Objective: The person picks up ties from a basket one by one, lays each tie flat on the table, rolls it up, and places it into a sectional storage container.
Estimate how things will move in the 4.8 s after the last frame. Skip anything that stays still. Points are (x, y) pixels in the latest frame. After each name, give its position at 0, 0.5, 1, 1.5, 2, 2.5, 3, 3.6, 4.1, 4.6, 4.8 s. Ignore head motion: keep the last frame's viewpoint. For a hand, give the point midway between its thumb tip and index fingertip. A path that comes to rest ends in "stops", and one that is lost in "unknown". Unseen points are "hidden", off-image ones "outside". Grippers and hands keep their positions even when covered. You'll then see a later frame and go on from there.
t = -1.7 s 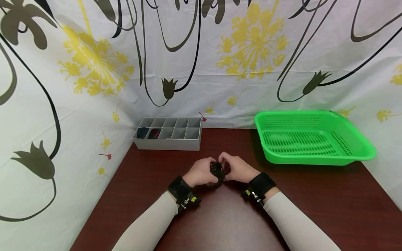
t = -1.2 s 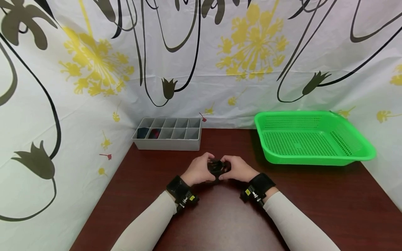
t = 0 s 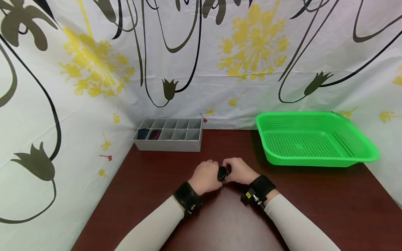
dark tie with orange pattern: (222, 174) (221, 172) (217, 174) (223, 170) (219, 170) (216, 172) (220, 170) (222, 167) stops
left hand: (222, 180) (221, 179) (220, 174) (223, 172) (222, 168) (220, 171) (221, 166) stops
right hand: (226, 179) (225, 178) (225, 176) (230, 172) (226, 172) (223, 168) (227, 166) stops

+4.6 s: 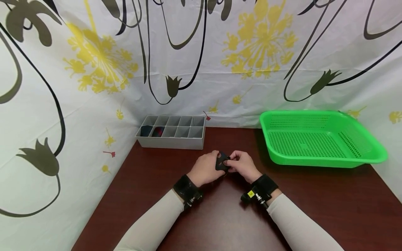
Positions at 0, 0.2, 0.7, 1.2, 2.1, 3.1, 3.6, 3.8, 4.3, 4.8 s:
dark tie with orange pattern: (222, 162) (224, 163) (222, 163) (221, 157) (220, 156) (166, 129) (170, 128) (172, 128) stops
left hand: (225, 165) (225, 167) (226, 166) (222, 156) (224, 156) (166, 126) (171, 126) (173, 128) (175, 128) (171, 129)

